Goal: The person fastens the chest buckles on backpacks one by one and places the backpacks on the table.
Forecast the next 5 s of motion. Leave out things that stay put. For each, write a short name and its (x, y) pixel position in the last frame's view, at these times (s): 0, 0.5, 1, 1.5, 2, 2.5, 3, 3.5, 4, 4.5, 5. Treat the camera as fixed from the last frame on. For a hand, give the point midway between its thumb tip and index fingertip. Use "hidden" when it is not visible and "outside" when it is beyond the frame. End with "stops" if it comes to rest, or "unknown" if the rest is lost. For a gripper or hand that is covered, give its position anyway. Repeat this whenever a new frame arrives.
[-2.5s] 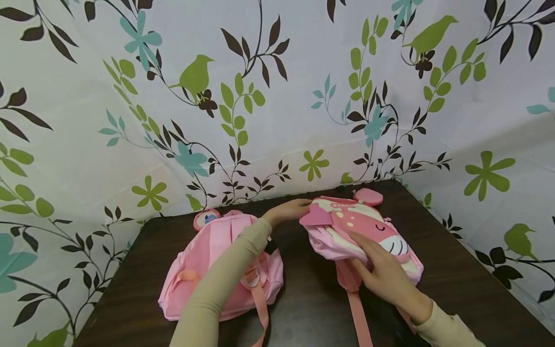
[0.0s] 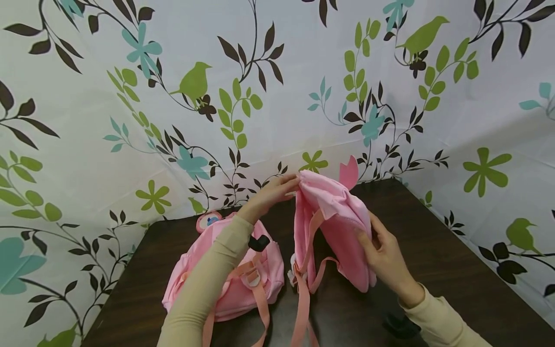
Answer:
pink whale backpack: (336, 227) (338, 228) (347, 227) (352, 225) (350, 221) (351, 218) (350, 220) (344, 224) (338, 232) (339, 235) (341, 236)
left hand: (299, 178) (308, 179) (318, 180) (317, 187) (320, 190) (331, 205) (333, 214) (331, 218) (332, 226) (337, 232) (339, 235)
right hand: (357, 222) (356, 214) (364, 199) (375, 197) (380, 199) (384, 201) (384, 205) (381, 212) (387, 223) (390, 232) (392, 238)

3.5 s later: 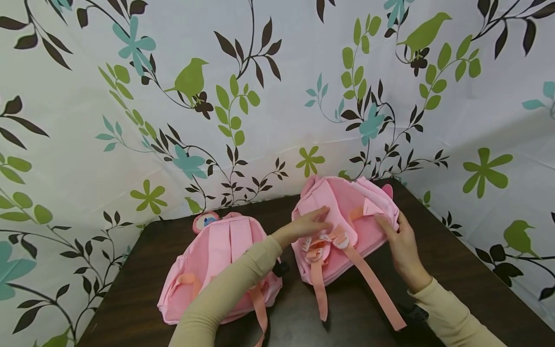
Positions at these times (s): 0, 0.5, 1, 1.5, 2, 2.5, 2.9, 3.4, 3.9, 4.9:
pink whale backpack: (343, 226) (338, 233) (339, 236) stops
left hand: (331, 219) (331, 227) (336, 233) (338, 236) (339, 236) (330, 217) (311, 198) (317, 225) (323, 243) (321, 251)
right hand: (382, 213) (387, 223) (390, 232) (392, 238) (391, 237) (391, 222) (379, 204) (344, 231) (335, 246) (333, 250)

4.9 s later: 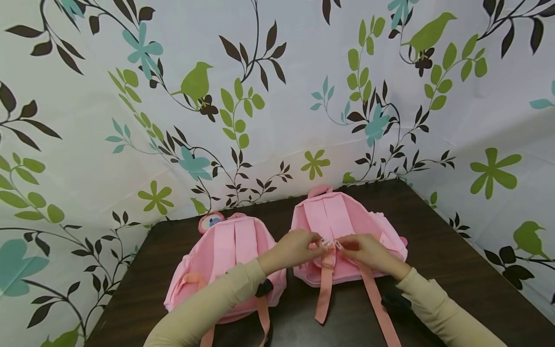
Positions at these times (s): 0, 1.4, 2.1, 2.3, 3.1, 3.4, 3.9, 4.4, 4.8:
left hand: (325, 252) (316, 208) (320, 216) (323, 220) (331, 225) (333, 227) stops
right hand: (337, 251) (346, 210) (344, 217) (343, 219) (343, 223) (342, 224) stops

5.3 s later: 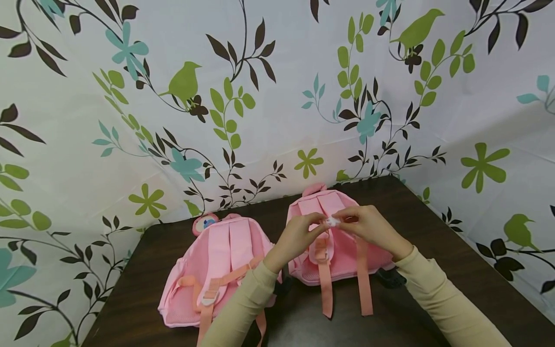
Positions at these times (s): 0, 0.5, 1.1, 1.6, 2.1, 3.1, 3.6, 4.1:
left hand: (330, 227) (329, 226) (331, 225) (332, 225) (335, 225) (333, 245) (330, 250) (331, 256)
right hand: (334, 225) (337, 224) (338, 224) (337, 223) (339, 224) (340, 243) (340, 250) (340, 254)

